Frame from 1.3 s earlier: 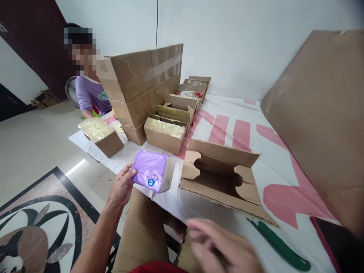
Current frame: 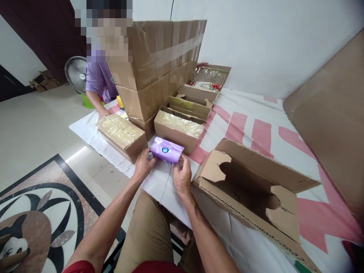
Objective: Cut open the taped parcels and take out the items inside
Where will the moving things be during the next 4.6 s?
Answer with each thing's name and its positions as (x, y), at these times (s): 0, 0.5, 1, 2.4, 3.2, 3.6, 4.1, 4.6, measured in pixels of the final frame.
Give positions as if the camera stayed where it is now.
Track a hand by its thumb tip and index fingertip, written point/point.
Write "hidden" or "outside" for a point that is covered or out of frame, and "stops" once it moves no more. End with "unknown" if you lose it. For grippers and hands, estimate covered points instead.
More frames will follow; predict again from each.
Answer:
small taped cardboard box: (250, 197) (250, 197) (250, 197) (243, 210) (249, 211) (191, 192) (169, 173) (154, 160)
left hand: (155, 159)/(154, 153) (160, 158)/(152, 144) (139, 149)/(135, 140) (202, 193)/(194, 177) (200, 195)/(196, 185) (153, 180)/(153, 170) unknown
right hand: (175, 166)/(177, 157) (172, 167)/(176, 157) (170, 208)/(165, 196) (317, 227)/(313, 201) (280, 255)/(309, 220) (210, 216)/(230, 187) (176, 189)/(188, 167) (178, 198)/(178, 188)

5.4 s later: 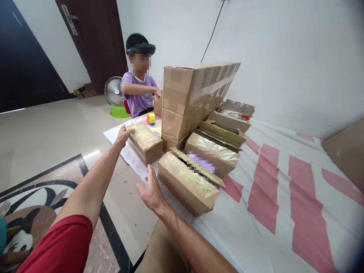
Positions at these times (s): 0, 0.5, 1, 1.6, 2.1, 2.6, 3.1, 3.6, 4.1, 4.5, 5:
purple tissue pack: (202, 162) (202, 162) (202, 162) (202, 162) (218, 154) (235, 147) (261, 159) hidden hidden hidden hidden
small taped cardboard box: (189, 180) (189, 180) (189, 180) (189, 180) (203, 168) (216, 157) (212, 157) stops
small taped cardboard box: (144, 142) (115, 169) outside (279, 270) (271, 269) (263, 266) (264, 259) outside (283, 272) outside (278, 269)
green utility knife: outside outside outside outside outside outside outside outside outside (282, 250) (278, 252)
small taped cardboard box: (212, 154) (212, 154) (212, 154) (212, 154) (221, 145) (229, 137) (225, 135) stops
small cardboard box with raised flaps: (222, 136) (222, 136) (222, 136) (222, 136) (228, 129) (233, 122) (231, 120) stops
open brown cardboard box: (230, 123) (230, 123) (230, 123) (230, 123) (235, 118) (239, 115) stops
left hand: (135, 129)/(131, 126) (97, 166)/(96, 165) outside/(183, 265) (191, 219)/(169, 186) unknown
right hand: (139, 185)/(147, 164) (122, 216)/(136, 182) outside outside outside outside outside outside outside (285, 250)/(276, 247) (296, 264)/(297, 271)

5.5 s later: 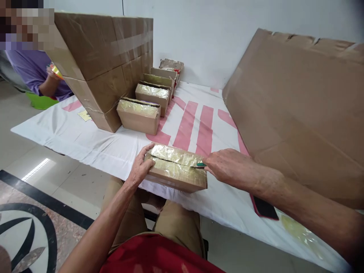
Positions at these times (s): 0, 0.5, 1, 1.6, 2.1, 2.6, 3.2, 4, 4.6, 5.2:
small taped cardboard box: (176, 168) (184, 176) (182, 182) (199, 185) (198, 177) (199, 189) (194, 182) (193, 178) (187, 184) (194, 186)
green utility knife: (202, 165) (217, 171) (254, 167) (237, 182) hidden hidden (231, 205) stops
white Super Meal pouches: hidden hidden hidden hidden hidden hidden hidden (187, 171) (178, 167) (185, 162)
left hand: (152, 162)/(154, 146) (155, 162)/(157, 146) (156, 159)/(153, 143) (164, 164)/(168, 157) (164, 165)/(170, 159) (165, 161)/(166, 150) (155, 161)/(154, 156) (149, 178)/(158, 176) (147, 185)/(158, 187) (155, 182)/(166, 180)
right hand: (205, 165)/(212, 174) (230, 171)/(232, 181) (246, 170)/(243, 168) (235, 180)/(229, 180) unknown

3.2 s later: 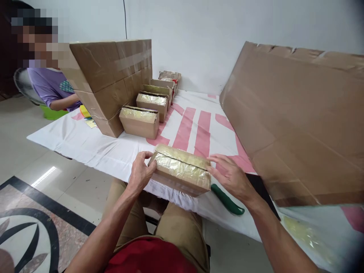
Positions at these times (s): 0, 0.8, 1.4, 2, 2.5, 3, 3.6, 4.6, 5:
small taped cardboard box: (181, 171) (182, 168) (180, 174) (183, 169) (195, 173) (191, 160) (187, 146) stops
white Super Meal pouches: hidden (181, 168) (174, 166) (177, 158) (203, 142) (235, 128) (255, 152) (162, 178) (147, 163)
left hand: (153, 161)/(153, 157) (147, 176)/(155, 173) (145, 183)/(155, 184) (152, 179)/(162, 177) (163, 173)/(172, 173) (166, 160)/(174, 156) (152, 155)/(153, 139) (148, 175)/(152, 155) (136, 157)/(138, 158)
right hand: (209, 167)/(205, 162) (202, 145)/(202, 148) (184, 167)/(185, 164) (186, 158)/(188, 161) (218, 141)/(219, 144) (250, 133)/(243, 137) (269, 156)/(270, 160) (178, 167)/(176, 168) (186, 158)/(186, 143)

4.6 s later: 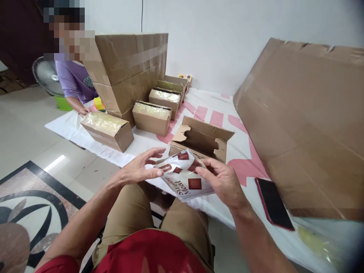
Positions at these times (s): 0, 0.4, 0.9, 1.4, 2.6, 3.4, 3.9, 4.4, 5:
small taped cardboard box: (152, 118) (152, 118) (152, 118) (152, 118) (152, 118) (155, 111) (158, 108) stops
white Super Meal pouches: (183, 176) (169, 159) (209, 95) (189, 82) (151, 128) (150, 127) (153, 122) (152, 117) (152, 117)
left hand: (164, 171)/(166, 152) (154, 153)/(153, 153) (163, 113)/(159, 98) (147, 106)/(144, 96) unknown
right hand: (195, 165)/(192, 166) (208, 157)/(206, 143) (220, 121)/(234, 104) (195, 113)/(208, 89) (159, 138)/(161, 133) (161, 138)/(164, 131) (161, 139)/(165, 130) (162, 138)/(166, 130) (129, 142)/(128, 135)

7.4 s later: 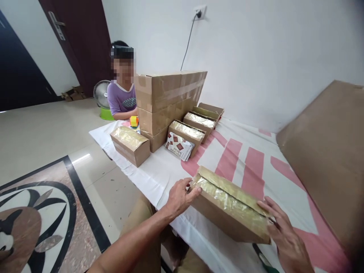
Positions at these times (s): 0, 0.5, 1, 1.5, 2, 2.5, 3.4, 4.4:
small taped cardboard box: (230, 206) (204, 190) (171, 152) (169, 149) stops
small taped cardboard box: (130, 146) (130, 146) (130, 146) (130, 146) (130, 146) (132, 143) (135, 156) (173, 188)
left hand: (200, 188)/(196, 184) (176, 174)/(177, 175) (169, 167)/(160, 157) (164, 175)/(165, 162) (115, 140)/(109, 135) (116, 136)/(110, 133) (118, 150)/(113, 145) (152, 179)/(147, 169)
right hand: (263, 219)/(257, 204) (218, 207)/(230, 186) (177, 160)/(191, 148) (187, 165)/(199, 159) (146, 166)/(148, 156) (136, 162)/(141, 150) (140, 175)/(147, 166) (184, 221)/(193, 213)

